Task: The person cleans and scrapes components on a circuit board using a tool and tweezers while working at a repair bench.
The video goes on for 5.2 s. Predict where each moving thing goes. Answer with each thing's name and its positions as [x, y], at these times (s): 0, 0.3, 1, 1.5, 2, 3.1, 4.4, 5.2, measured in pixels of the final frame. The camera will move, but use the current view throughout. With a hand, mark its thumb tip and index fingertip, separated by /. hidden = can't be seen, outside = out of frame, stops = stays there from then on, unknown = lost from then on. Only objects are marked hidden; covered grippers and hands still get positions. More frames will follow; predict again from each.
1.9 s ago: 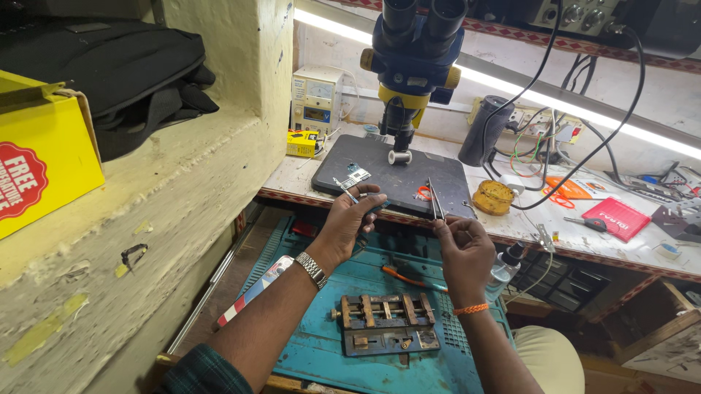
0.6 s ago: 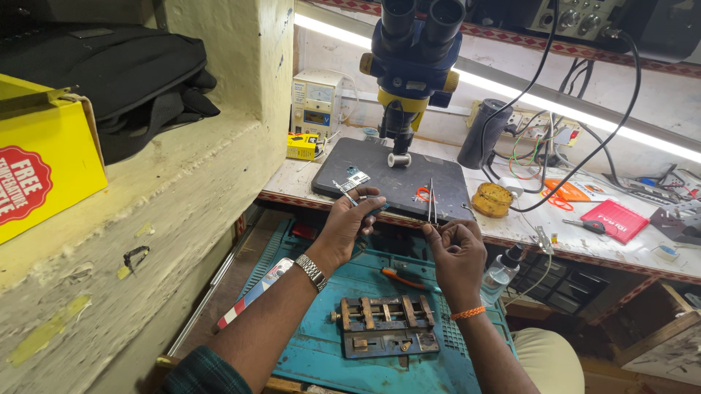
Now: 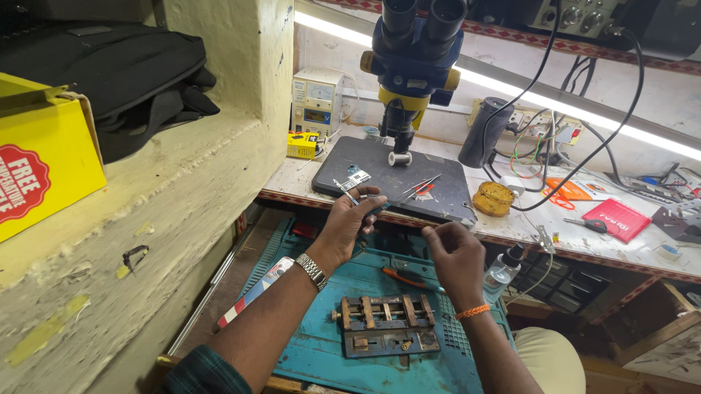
phone circuit board: [355, 185] [357, 183] [377, 192] stops
orange toothbrush: [422, 286] [417, 282] [423, 237] [426, 235] [415, 243] [422, 241] stops
left hand: [383, 199]/[379, 192] [385, 201]/[381, 194] [394, 212]/[397, 208] stops
right hand: [425, 231]/[433, 232] [400, 284]/[405, 272] [416, 238]/[417, 233] [420, 236]/[422, 235] [410, 238]/[414, 237] [415, 237]/[420, 237] stops

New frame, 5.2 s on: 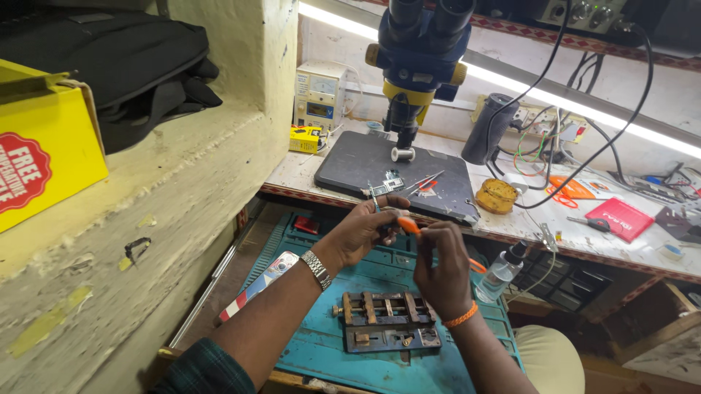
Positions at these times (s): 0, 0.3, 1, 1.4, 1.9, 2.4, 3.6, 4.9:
orange toothbrush: [429, 238] [421, 238] [540, 221] [539, 236] [540, 241] [524, 200] [433, 240] [435, 240]
right hand: [420, 237]/[423, 234] [413, 238]/[416, 233] [543, 220]/[532, 208] [527, 227]/[517, 229] [515, 233]/[513, 236] [507, 195]/[505, 189] [419, 239]/[424, 234] [419, 241]/[420, 237]

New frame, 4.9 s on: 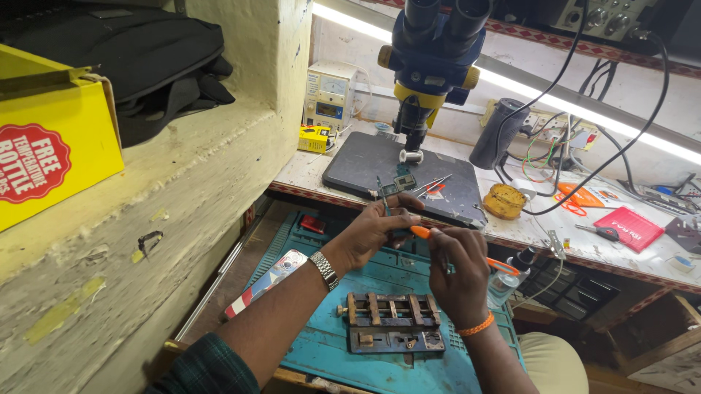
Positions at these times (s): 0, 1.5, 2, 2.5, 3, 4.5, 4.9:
phone circuit board: [393, 192] [397, 184] [392, 205] [391, 195] [391, 198] [429, 237] [416, 220]
orange toothbrush: [447, 242] [458, 240] [432, 262] [429, 257] [426, 258] [446, 246] [450, 240]
left hand: [417, 218]/[421, 210] [412, 203]/[420, 210] [409, 196]/[430, 210] [407, 195]/[433, 224] [414, 205]/[436, 228] [427, 241]/[435, 253] [415, 221]/[442, 225]
right hand: [430, 242]/[431, 238] [440, 236]/[445, 234] [405, 262]/[411, 259] [402, 264]/[405, 257] [401, 265]/[406, 257] [436, 242]/[437, 238] [442, 232]/[442, 223]

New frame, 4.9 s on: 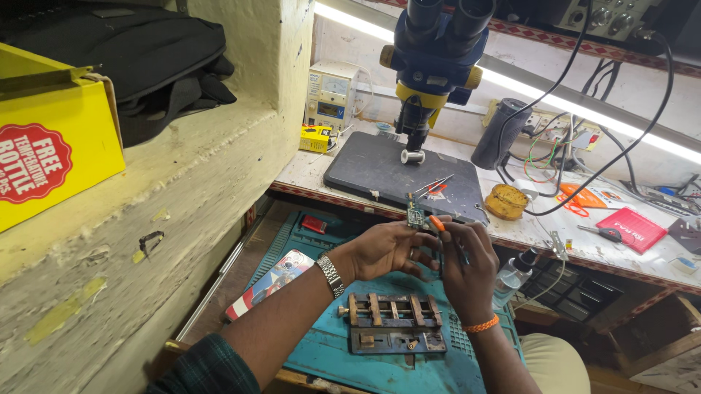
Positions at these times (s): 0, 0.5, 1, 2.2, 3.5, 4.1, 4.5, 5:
left hand: [417, 221]/[444, 226] [399, 196]/[440, 228] [403, 204]/[445, 218] [412, 209]/[432, 246] [411, 207]/[433, 241] [410, 211]/[439, 223] [414, 209]/[436, 238] [408, 202]/[436, 231]
right hand: [444, 233]/[445, 224] [442, 237]/[440, 225] [437, 240]/[437, 229] [430, 243]/[435, 240] [432, 242]/[436, 236] [436, 237]/[439, 235] [442, 233]/[445, 233] [435, 238]/[437, 236]

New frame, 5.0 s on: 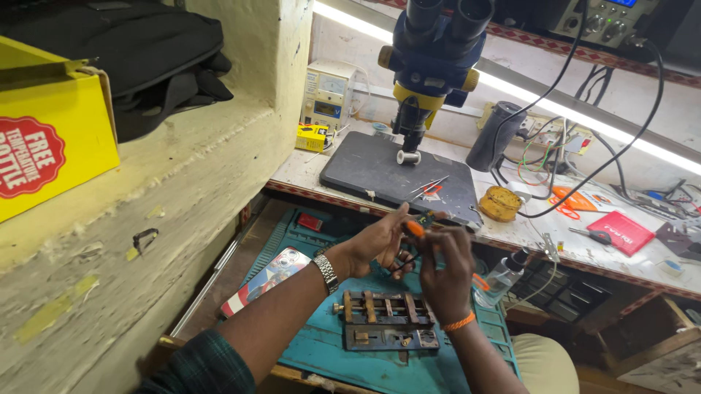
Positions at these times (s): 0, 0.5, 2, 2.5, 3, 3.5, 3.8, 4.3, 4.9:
phone circuit board: [416, 227] [409, 218] [381, 200] [391, 202] [383, 221] [388, 200] [401, 181] [388, 200] [405, 210]
orange toothbrush: [438, 246] [438, 246] [417, 267] [448, 248] [448, 248] [448, 248] [448, 248] [419, 267] [446, 235]
left hand: [403, 202]/[430, 231] [394, 195]/[434, 206] [364, 185]/[389, 175] [377, 186]/[402, 181] [364, 207]/[385, 201] [374, 192]/[395, 189] [388, 168]/[409, 167] [374, 188]/[398, 190] [394, 197]/[427, 212]
right hand: [430, 238]/[432, 236] [427, 240]/[428, 238] [407, 265]/[406, 263] [519, 193]/[529, 187] [617, 69]/[634, 64] [649, 22]/outside [501, 170]/[505, 168] [410, 266]/[419, 265] [430, 239]/[434, 236]

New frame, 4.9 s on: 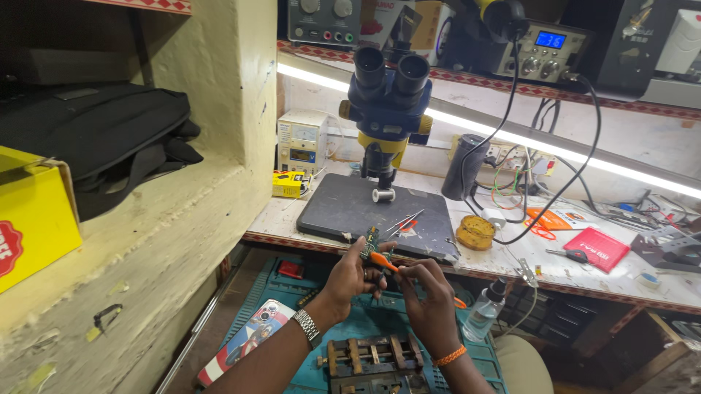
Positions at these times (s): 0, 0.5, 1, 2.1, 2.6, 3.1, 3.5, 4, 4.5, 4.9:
phone circuit board: [373, 250] [378, 259] [383, 263] [380, 256] [373, 247] [370, 244] [372, 241] [365, 240] [363, 238] [359, 240]
orange toothbrush: [407, 276] [411, 272] [416, 268] [401, 280] [396, 282] [394, 280] [400, 268] [394, 272] stops
left hand: [361, 238]/[396, 249] [361, 241]/[400, 251] [368, 245]/[396, 262] [373, 242]/[395, 236] [370, 238]/[384, 228] [368, 237]/[382, 227] [364, 232]/[385, 230] [344, 226]/[382, 229] [335, 224]/[380, 226] [331, 223]/[375, 222]
right hand: [399, 277]/[402, 273] [403, 271]/[408, 271] [407, 267]/[415, 270] [389, 276]/[390, 270] [386, 281]/[391, 279] [389, 280]/[393, 287] [401, 269]/[403, 285] stops

